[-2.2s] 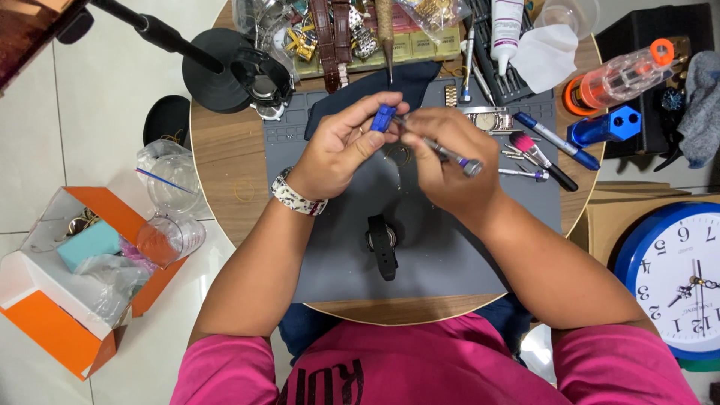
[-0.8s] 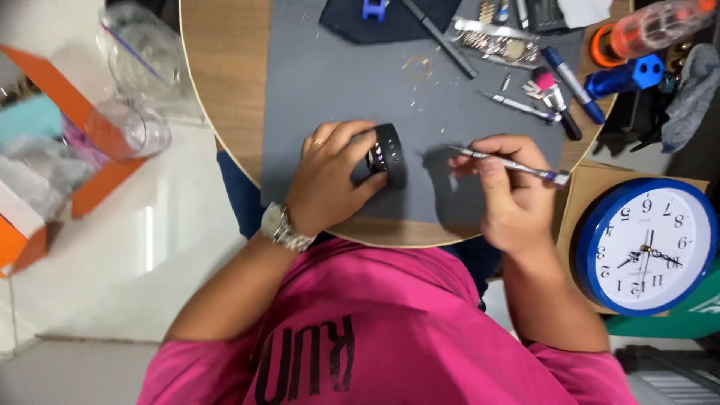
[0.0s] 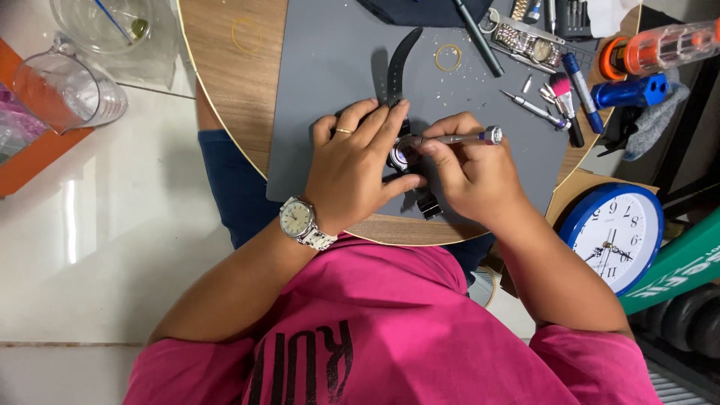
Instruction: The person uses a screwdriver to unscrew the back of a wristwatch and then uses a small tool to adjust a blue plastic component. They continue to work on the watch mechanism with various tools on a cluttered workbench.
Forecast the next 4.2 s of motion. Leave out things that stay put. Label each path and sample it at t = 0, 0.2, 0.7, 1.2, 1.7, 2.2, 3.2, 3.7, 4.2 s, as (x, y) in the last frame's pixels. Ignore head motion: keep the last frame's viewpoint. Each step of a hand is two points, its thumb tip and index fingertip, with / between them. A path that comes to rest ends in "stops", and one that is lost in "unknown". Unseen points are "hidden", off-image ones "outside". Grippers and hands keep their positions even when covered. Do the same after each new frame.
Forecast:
silver precision screwdriver with purple band: (459, 138) (452, 139) (448, 141) (433, 145) (434, 137) hidden hidden hidden hidden
left hand: (418, 180)/(405, 103) (415, 179)/(405, 101) (413, 179)/(405, 101) (418, 180)/(404, 101) (423, 182)/(402, 106) (426, 181)/(404, 106) (426, 185)/(405, 111) (418, 177)/(417, 155) (419, 171)/(423, 146)
right hand: (425, 137)/(426, 131) (418, 136)/(418, 131) (419, 139)/(417, 133) (407, 146)/(409, 137) (409, 142)/(415, 130) (407, 141)/(449, 128) (431, 153)/(436, 126) (448, 151)/(443, 137) (433, 137)/(453, 142)

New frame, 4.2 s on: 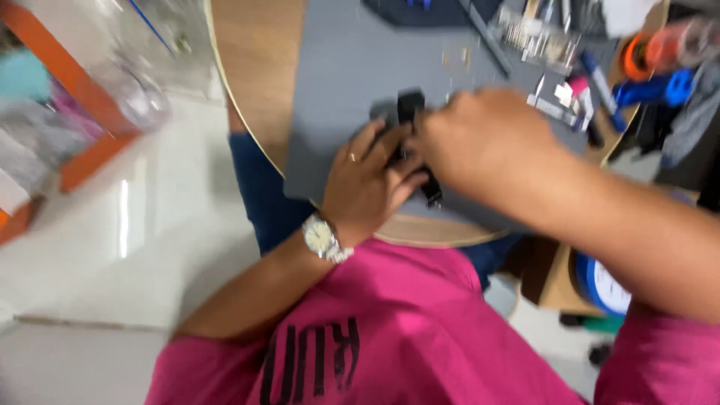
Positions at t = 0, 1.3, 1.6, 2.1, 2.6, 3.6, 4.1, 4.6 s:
right hand: (433, 142)/(453, 147) (435, 148)/(427, 149) (420, 145)/(408, 135) (417, 145)/(393, 133) (417, 141)/(407, 126) (422, 158)/(407, 136) (416, 144)/(409, 125) (469, 138)/(452, 113)

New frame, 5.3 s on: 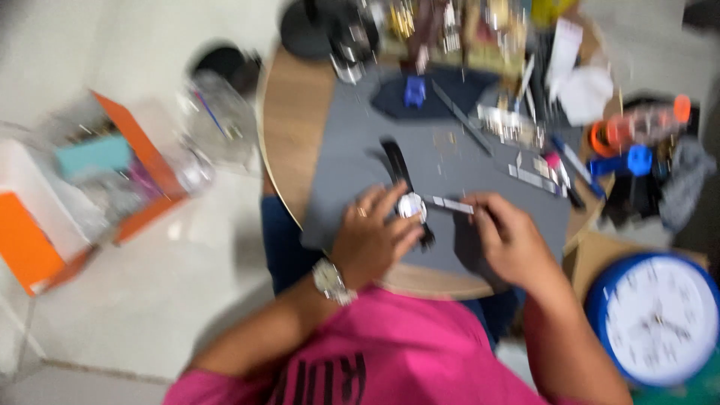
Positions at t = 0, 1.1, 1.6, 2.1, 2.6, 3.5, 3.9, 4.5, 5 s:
silver precision screwdriver with purple band: (454, 206) (449, 215) (448, 215) (486, 201) (476, 224) stops
metal tweezers: hidden hidden hidden hidden hidden hidden (507, 168) (478, 218) (490, 204)
right hand: (476, 212)/(464, 199) (449, 217)/(444, 208) (450, 217)/(445, 208) (506, 210)/(503, 200) (525, 154)/(522, 144) (536, 100)/(521, 100) (527, 165)/(523, 162) (469, 235)/(471, 225) (483, 216)/(490, 199)

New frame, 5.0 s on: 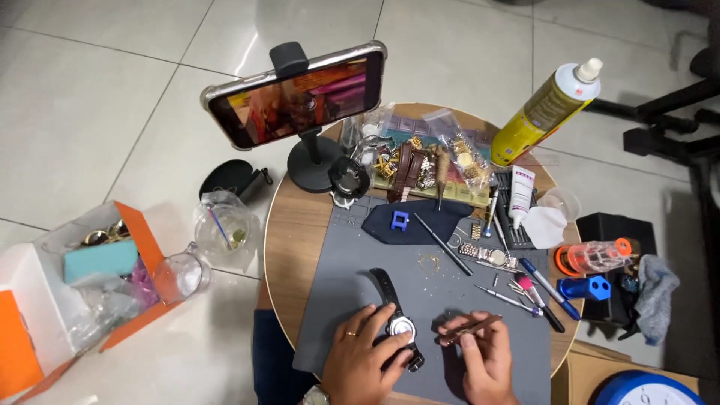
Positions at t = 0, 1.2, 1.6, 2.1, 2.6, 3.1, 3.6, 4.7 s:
black-strap wristwatch: (401, 328) (404, 328) (403, 326) (400, 324) (400, 325) (407, 322) (408, 327) (412, 343)
metal tweezers: (470, 328) (417, 327) (413, 327) (411, 324) (448, 311) (471, 295) (518, 304) (517, 303)
left hand: (406, 358)/(409, 341) (396, 348)/(403, 342) (393, 348)/(402, 342) (395, 347)/(400, 342) (390, 345)/(406, 333) (399, 349)/(416, 329) (409, 358)/(418, 333) (405, 369)/(408, 355)
right hand: (465, 342)/(470, 323) (400, 327)/(408, 321) (399, 325)/(405, 321) (399, 324)/(405, 321) (435, 312)/(442, 310) (460, 297)/(467, 293) (516, 301)/(514, 294) (519, 301)/(512, 292)

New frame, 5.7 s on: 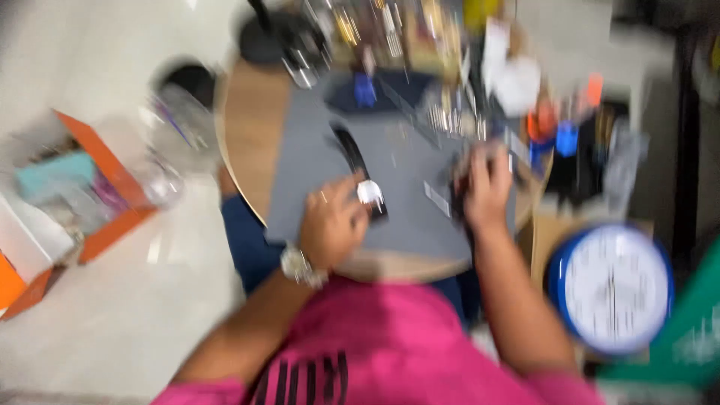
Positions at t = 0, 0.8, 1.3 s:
silver precision screwdriver with purple band: (440, 201) (440, 201) (407, 192)
right hand: (481, 152)/(473, 153) (468, 177)/(470, 157) (393, 200)/(374, 180)

